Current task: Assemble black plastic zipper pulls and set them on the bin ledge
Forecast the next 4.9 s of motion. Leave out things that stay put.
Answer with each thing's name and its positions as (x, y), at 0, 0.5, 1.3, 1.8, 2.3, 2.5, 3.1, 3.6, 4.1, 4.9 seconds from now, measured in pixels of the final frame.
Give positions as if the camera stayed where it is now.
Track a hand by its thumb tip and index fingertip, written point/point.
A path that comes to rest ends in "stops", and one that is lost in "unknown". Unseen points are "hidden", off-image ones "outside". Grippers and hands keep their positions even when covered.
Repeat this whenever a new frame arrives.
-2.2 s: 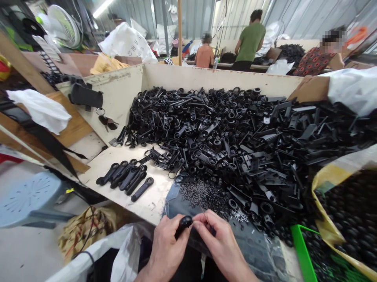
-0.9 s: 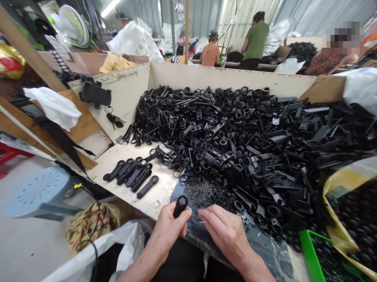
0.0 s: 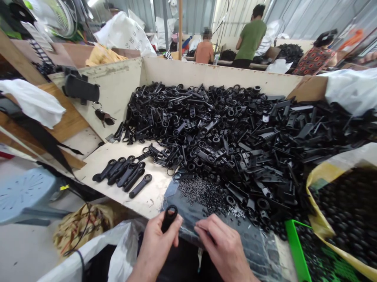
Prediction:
black plastic zipper pull: (168, 219) (174, 215) (183, 223) (184, 226) (187, 231) (188, 231) (193, 232) (201, 238) (199, 234) (191, 227)
thin metal pick tool: (212, 214) (209, 207) (222, 225) (224, 232) (226, 235) (226, 236) (228, 247) (228, 242) (222, 244) (208, 234)
left hand: (184, 215)/(180, 229) (189, 210)/(185, 220) (201, 219)/(198, 227) (202, 222)/(199, 233) (203, 226)/(200, 238) (203, 227)/(199, 241) (209, 229)/(206, 239) (212, 259)/(210, 233) (204, 249)/(209, 228) (199, 226)/(200, 226)
right hand: (198, 228)/(194, 231) (206, 204)/(207, 213) (203, 221)/(200, 223) (206, 226)/(202, 228) (208, 228)/(205, 231) (209, 230)/(205, 232) (213, 238)/(209, 237) (216, 237)/(213, 234) (211, 236)/(207, 245) (216, 243)/(202, 232)

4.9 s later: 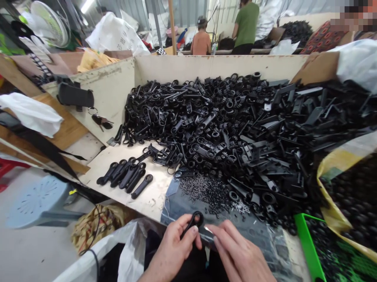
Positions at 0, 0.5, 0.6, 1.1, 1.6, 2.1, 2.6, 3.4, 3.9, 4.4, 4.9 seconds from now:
black plastic zipper pull: (193, 225) (194, 225) (195, 225) (193, 223) (194, 224) (182, 218) (161, 210) (188, 207) (184, 208) (193, 213) (200, 218)
thin metal pick tool: (209, 231) (203, 232) (203, 230) (201, 230) (201, 233) (201, 202) (200, 170) (243, 158) (246, 153) (228, 223) (231, 233)
left hand: (200, 223)/(202, 223) (202, 224)/(203, 224) (202, 223)/(203, 223) (201, 221)/(201, 224) (199, 223)/(202, 223) (188, 221)/(184, 208) (170, 200)/(170, 200) (194, 209)/(189, 194) (186, 207)/(187, 195) (192, 211)/(198, 196) (200, 216)/(203, 203)
right hand: (218, 240)/(203, 229) (213, 243)/(203, 247) (213, 240)/(203, 247) (213, 243)/(204, 248) (211, 245)/(203, 251) unknown

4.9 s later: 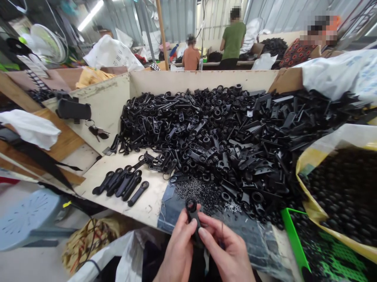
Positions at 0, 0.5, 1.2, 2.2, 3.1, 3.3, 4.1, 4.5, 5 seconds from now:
black plastic zipper pull: (194, 219) (195, 220) (197, 221) (203, 234) (197, 227) (197, 230) (194, 240) (196, 243) (197, 245)
thin metal pick tool: (223, 230) (225, 235) (223, 234) (228, 239) (213, 230) (215, 231) (219, 242) (219, 243) hidden
left hand: (194, 217)/(197, 205) (197, 219)/(201, 210) (199, 222)/(200, 212) (200, 240)/(194, 210) (198, 236)/(194, 218) (196, 242)/(193, 219) (193, 253)/(195, 222) (194, 258)/(199, 228) (201, 258)/(204, 236)
right hand: (202, 229)/(198, 217) (202, 231)/(197, 219) (203, 230)/(200, 221) (200, 235)/(202, 243) (194, 232)/(191, 231) (196, 233)/(191, 231) (190, 243)/(181, 242) (189, 250)/(184, 250) (191, 250)/(184, 250)

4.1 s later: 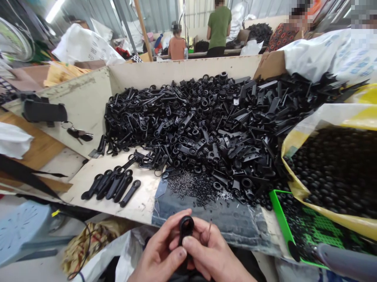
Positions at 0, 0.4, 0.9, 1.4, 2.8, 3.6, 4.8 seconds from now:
black plastic zipper pull: (186, 233) (187, 236) (188, 237) (190, 235) (196, 219) (194, 224) (188, 214)
thin metal pick tool: (209, 231) (210, 232) hidden hidden (215, 224) (213, 215) (204, 210)
left hand: (184, 245)/(186, 215) (185, 250)/(190, 220) (191, 249)/(196, 227) (192, 245)/(194, 224) (187, 228)/(187, 210) (185, 226)/(182, 201) (184, 225)/(190, 219)
right hand: (180, 237)/(173, 236) (179, 243)/(177, 243) (182, 243)/(177, 244) (184, 240)/(183, 246) (191, 220)/(187, 219) (190, 214)/(186, 221) (183, 219)/(179, 213)

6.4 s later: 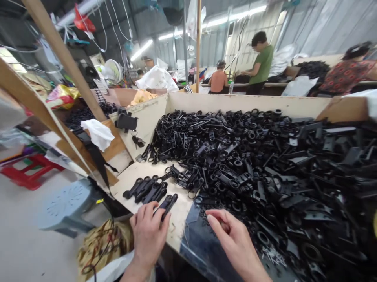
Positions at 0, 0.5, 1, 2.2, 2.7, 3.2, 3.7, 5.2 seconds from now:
black plastic zipper pull: hidden (199, 197) (226, 253) (235, 281) outside outside outside (194, 263)
thin metal pick tool: (228, 220) (207, 197) hidden hidden outside outside outside hidden
left hand: (166, 213)/(167, 213) (171, 213)/(170, 205) (234, 237)/(230, 238) (236, 266)/(245, 273) outside outside outside (210, 272)/(206, 271)
right hand: (211, 215)/(208, 213) (208, 200)/(209, 199) (266, 244)/(256, 239) outside/(239, 260) outside/(236, 280) outside outside/(232, 259) (239, 273)/(230, 266)

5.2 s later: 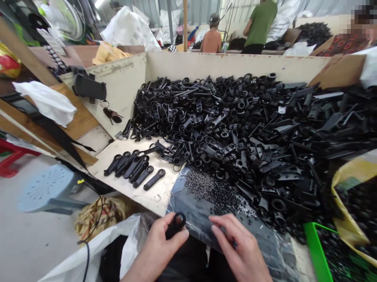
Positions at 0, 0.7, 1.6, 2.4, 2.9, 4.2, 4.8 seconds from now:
black plastic zipper pull: (175, 226) (186, 212) (190, 223) (205, 236) (206, 231) (196, 219) (194, 225)
thin metal pick tool: hidden (213, 215) hidden hidden hidden (265, 235) hidden
left hand: (190, 231)/(187, 230) (199, 210)/(198, 217) (209, 225)/(203, 231) (211, 254)/(209, 232) (209, 244)/(212, 240) (204, 225)/(206, 215) (198, 220)/(203, 215)
right hand: (214, 229)/(207, 224) (216, 205)/(213, 212) (212, 231)/(205, 230) (219, 233)/(215, 231) (215, 234)/(213, 238) (238, 224)/(232, 215) (238, 235)/(230, 234)

